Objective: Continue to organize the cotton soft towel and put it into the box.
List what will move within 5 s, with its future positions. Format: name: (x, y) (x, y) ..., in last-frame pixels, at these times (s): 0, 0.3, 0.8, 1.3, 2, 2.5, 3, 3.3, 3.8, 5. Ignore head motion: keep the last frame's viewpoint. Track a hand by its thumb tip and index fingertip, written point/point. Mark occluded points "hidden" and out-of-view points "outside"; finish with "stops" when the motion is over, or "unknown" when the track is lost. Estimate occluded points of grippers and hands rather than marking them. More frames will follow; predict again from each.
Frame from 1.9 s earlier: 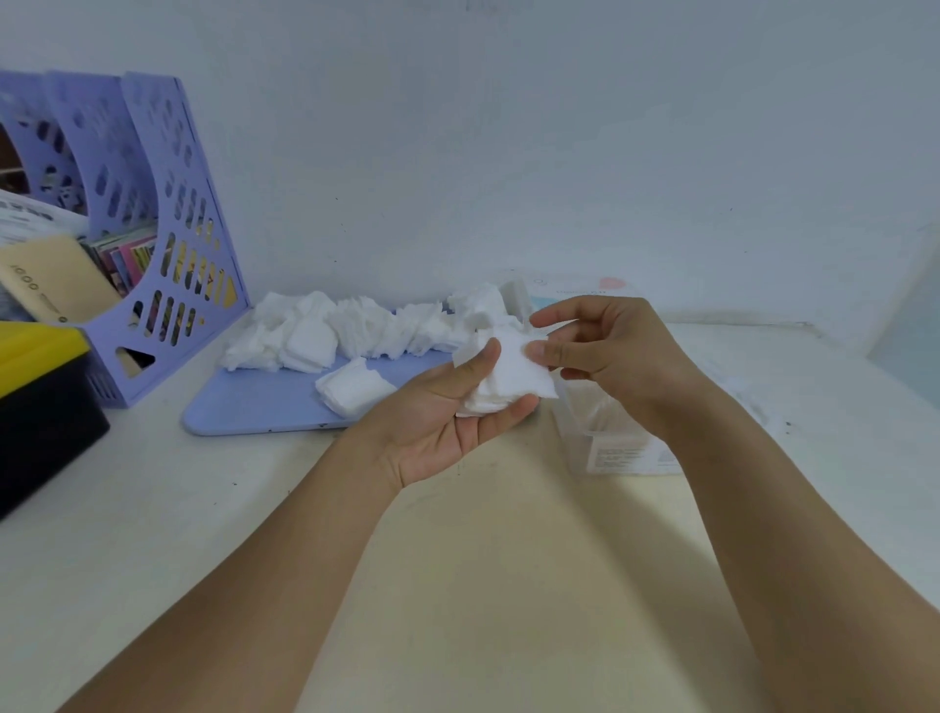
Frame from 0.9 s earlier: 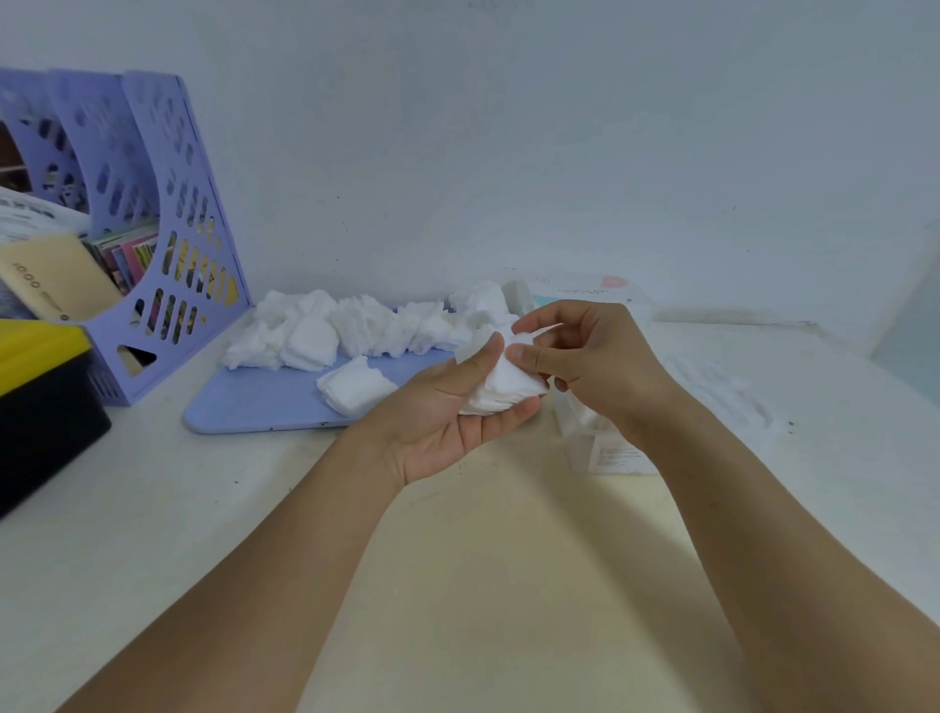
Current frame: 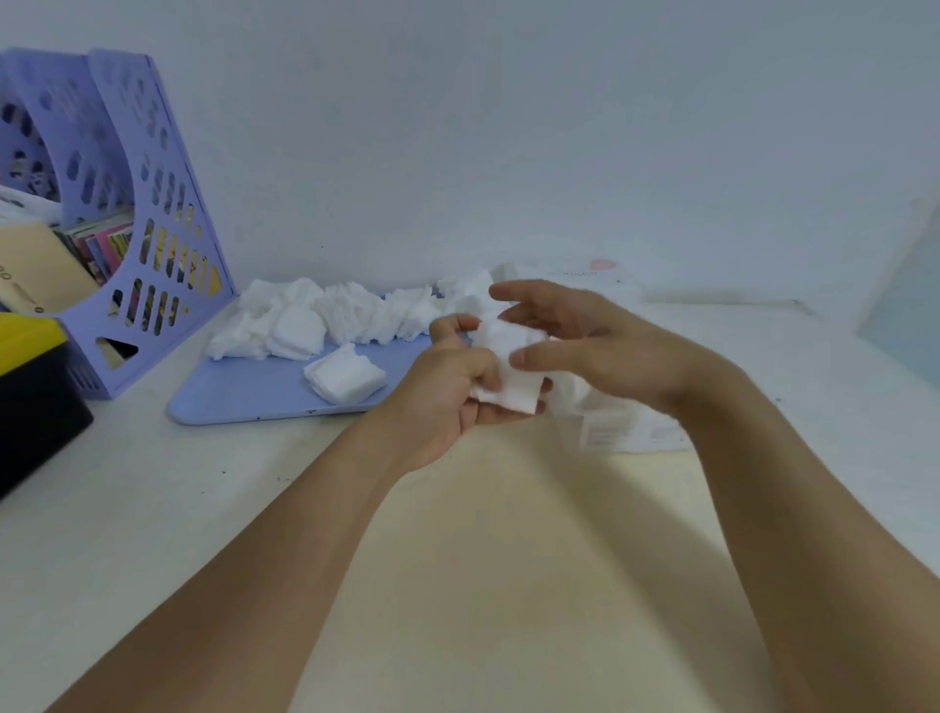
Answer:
stack of white cotton pads: (510, 365) (587, 363) (592, 386) hidden hidden hidden hidden hidden hidden hidden
stack of white cotton pads: (344, 375) (344, 375) (344, 375) (344, 375) (344, 375) (356, 376) (424, 317) (474, 318) (497, 338) (527, 346)
left hand: (500, 382)/(502, 323) (555, 370)/(524, 312) (592, 414)/(587, 399) (590, 430)/(574, 421) (581, 428)/(567, 416) (340, 377)/(313, 373) (421, 340)/(425, 325) (477, 330)/(477, 309) (478, 356)/(498, 356) (520, 331)/(529, 360)
right hand: (504, 368)/(490, 296) (567, 335)/(561, 325) (597, 387)/(605, 359) (569, 375)/(576, 335) (583, 389)/(595, 407) (449, 393)/(435, 400) (469, 348)/(465, 322) (485, 332)/(485, 322) (512, 322)/(503, 320) (523, 307)/(535, 324)

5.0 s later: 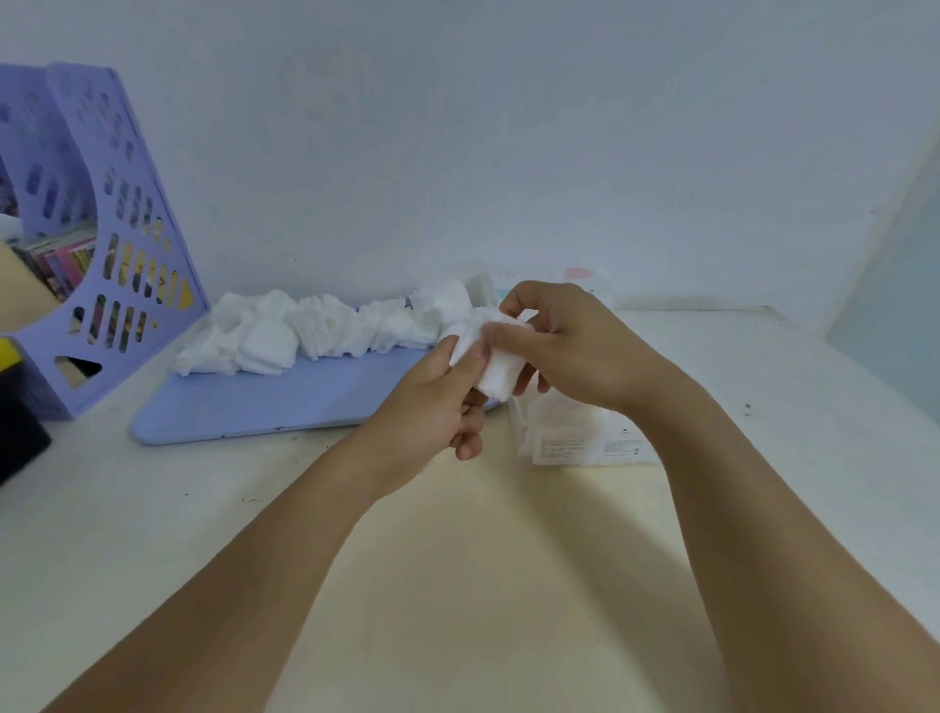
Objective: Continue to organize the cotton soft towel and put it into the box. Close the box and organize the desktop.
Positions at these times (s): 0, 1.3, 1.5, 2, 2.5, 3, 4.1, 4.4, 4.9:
stack of white cotton pads: (492, 357) (535, 366) hidden hidden hidden hidden hidden hidden hidden
clear plastic box full of cotton pads: (605, 423) (605, 423) (605, 423) (605, 423) (612, 415) (608, 416) (606, 380) (682, 362) (661, 329)
left hand: (486, 342)/(496, 371) (538, 375)/(542, 364) (540, 392)/(548, 402) (530, 394)/(529, 401) (519, 397)/(518, 412) (513, 367)/(494, 329) (547, 394)/(541, 344) (626, 399)/(629, 344) (532, 361)/(535, 341)
right hand: (487, 318)/(501, 335) (537, 373)/(570, 392) (544, 400)/(586, 388) (535, 405)/(548, 418) (664, 343)/(689, 384) (633, 315)/(652, 346) (574, 378)/(562, 334) (646, 363)/(645, 321) (633, 334)/(633, 311)

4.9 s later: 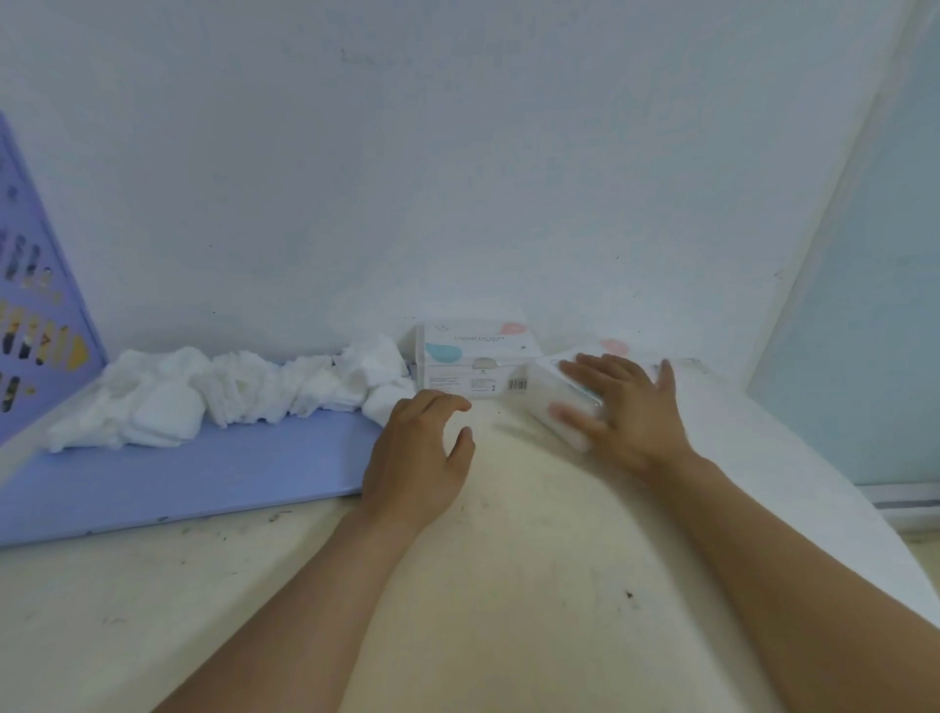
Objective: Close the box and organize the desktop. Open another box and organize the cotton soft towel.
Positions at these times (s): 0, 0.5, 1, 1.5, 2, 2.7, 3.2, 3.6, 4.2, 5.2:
clear plastic box full of cotton pads: (590, 394) (605, 368) (604, 356) stops
clear plastic box with printed lid: (476, 359) (476, 359) (470, 359) (495, 433) (523, 448) (568, 449) stops
stack of white cotton pads: (386, 401) (386, 401) hidden hidden hidden (374, 415) (386, 402) (351, 400) (275, 399) (334, 419)
left hand: (464, 426)/(468, 404) (466, 427)/(471, 407) (436, 412)/(433, 383) (441, 390)/(427, 357) (480, 435)/(475, 395) (305, 427)/(315, 420) (316, 416)/(299, 399) (332, 429)/(321, 384) (264, 386)/(273, 377) (315, 406)/(346, 397)
right hand: (566, 396)/(567, 370) (560, 362)/(587, 335) (469, 381)/(458, 345) (536, 441)/(505, 415) (487, 389)/(514, 403) (368, 410)/(385, 405) (391, 421)/(413, 395) (360, 416)/(360, 395) (366, 389)/(388, 380) (337, 407)/(333, 402)

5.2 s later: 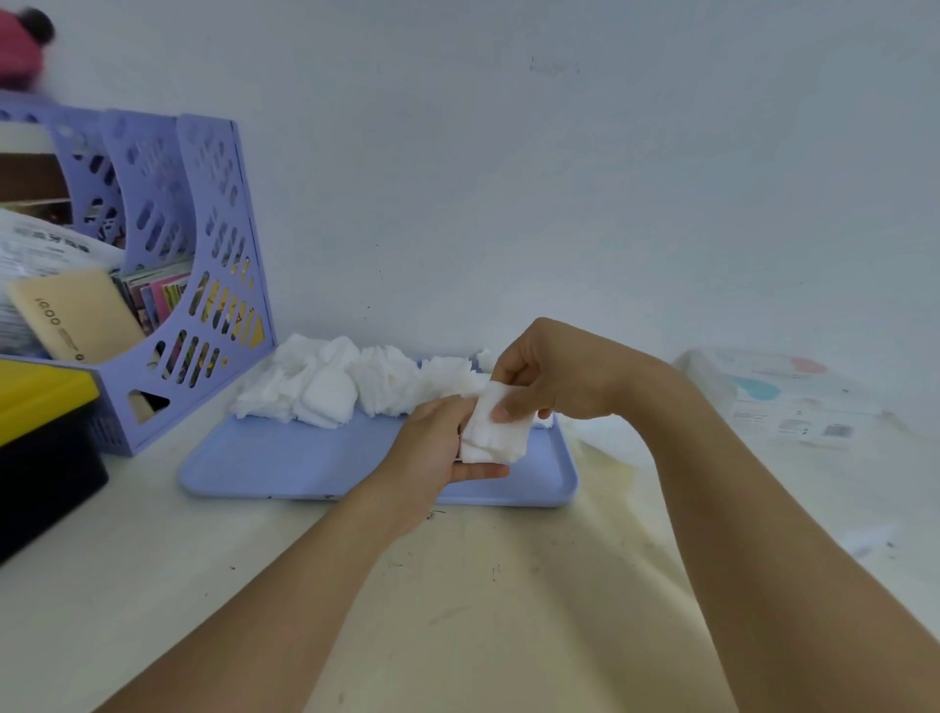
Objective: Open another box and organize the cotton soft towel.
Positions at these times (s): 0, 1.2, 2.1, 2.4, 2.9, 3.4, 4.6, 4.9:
stack of white cotton pads: (492, 426) (511, 417) (494, 394) (496, 400) (422, 392) (423, 389) (446, 383) (446, 381)
left hand: (474, 411)/(506, 406) (490, 427)/(515, 413) (487, 402)/(502, 384) (463, 376)/(494, 380) (407, 392)/(412, 378) (421, 394)/(427, 376) (432, 370)/(452, 365) (435, 369)/(446, 362)
right hand: (500, 415)/(496, 410) (501, 407)/(496, 381) (509, 369)/(515, 364) (506, 377)/(509, 371) (503, 415)/(516, 400) (501, 384)/(502, 374) (467, 361)/(476, 375) (471, 342)/(481, 365)

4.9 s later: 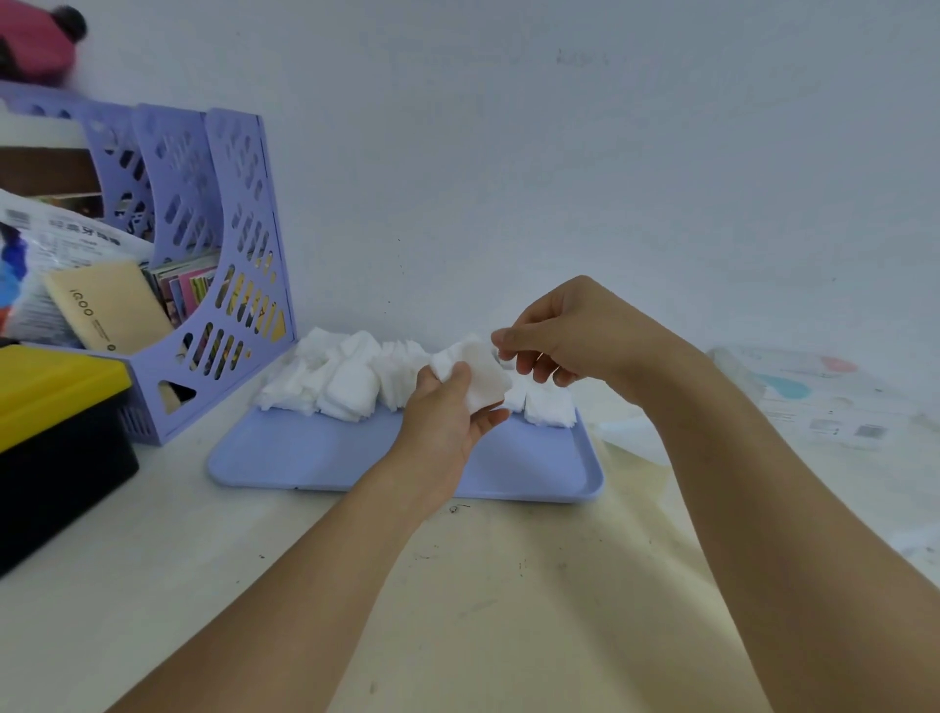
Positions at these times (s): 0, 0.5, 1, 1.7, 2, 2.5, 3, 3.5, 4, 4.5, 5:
stack of white cotton pads: (472, 375) (481, 383) (485, 388) (469, 373) (472, 372) (477, 382) (475, 399) (457, 377) (458, 394) (461, 386) (482, 382)
small wad of white cotton pads: (549, 407) (549, 407) (549, 407) (549, 407) (549, 407) (549, 407) (541, 405) (536, 403) (547, 427) (538, 429) (519, 398)
left hand: (461, 362)/(470, 356) (492, 376)/(490, 364) (476, 388)/(494, 373) (430, 355)/(478, 359) (438, 358)/(480, 358) (457, 339)/(494, 360) (481, 376)/(507, 374) (467, 377)/(466, 369) (464, 390)/(460, 386) (459, 387)/(461, 374) (485, 386)/(501, 371)
right hand: (499, 336)/(508, 359) (480, 378)/(499, 382) (495, 368)/(499, 370) (492, 346)/(491, 352) (491, 355)/(495, 358) (481, 364)/(490, 368) (442, 312)/(455, 326) (539, 419)/(543, 399) (537, 420)/(545, 422) (539, 437)/(522, 414) (524, 398)/(494, 337)

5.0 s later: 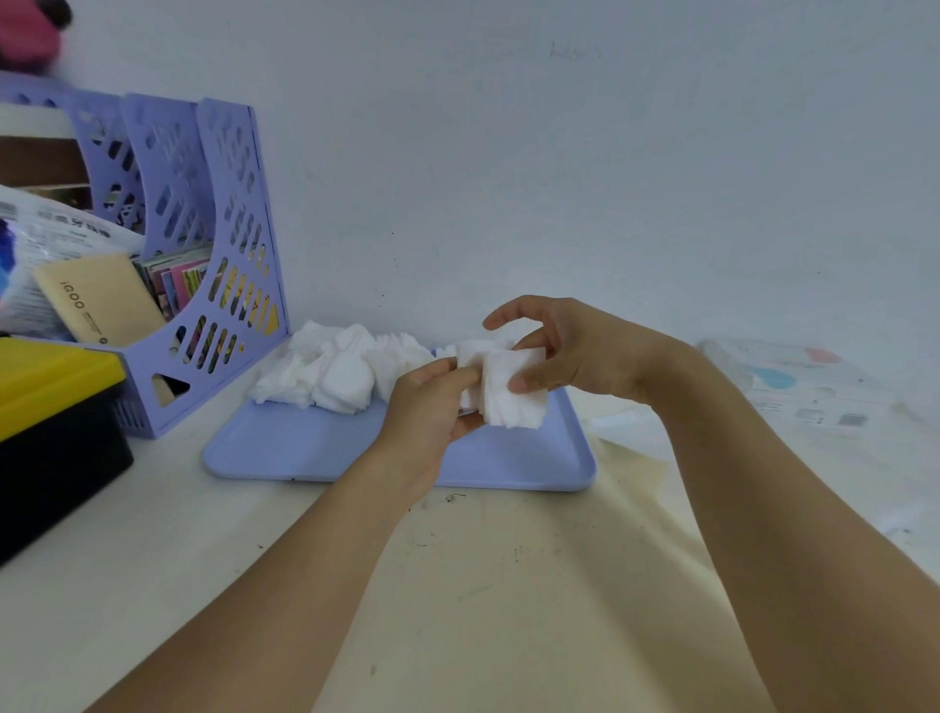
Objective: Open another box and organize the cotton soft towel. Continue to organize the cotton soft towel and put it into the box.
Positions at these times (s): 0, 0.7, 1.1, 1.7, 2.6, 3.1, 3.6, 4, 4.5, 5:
clear plastic box with printed lid: (793, 488) (793, 488) (793, 488) (793, 488) (793, 488) (793, 488) (793, 488) (793, 488) (817, 521) (798, 507)
stack of white cotton pads: (477, 373) (497, 378) (503, 370) (494, 354) (486, 351) (475, 363) (494, 366) (748, 390) (758, 466) (785, 474)
left hand: (481, 377)/(496, 362) (475, 384)/(499, 371) (484, 372)/(500, 366) (483, 376)/(496, 364) (478, 375)/(490, 361) (473, 369)/(484, 359) (493, 371)/(499, 352) (686, 440)/(656, 394) (816, 567)/(721, 509) (788, 578)/(698, 494)
right hand: (519, 388)/(490, 329) (516, 371)/(485, 322) (500, 367)/(491, 318) (497, 312)/(505, 319) (491, 315)/(503, 308) (468, 305)/(497, 284) (466, 359)/(477, 339) (731, 383)/(751, 398) (731, 443)/(785, 433) (758, 457)/(820, 402)

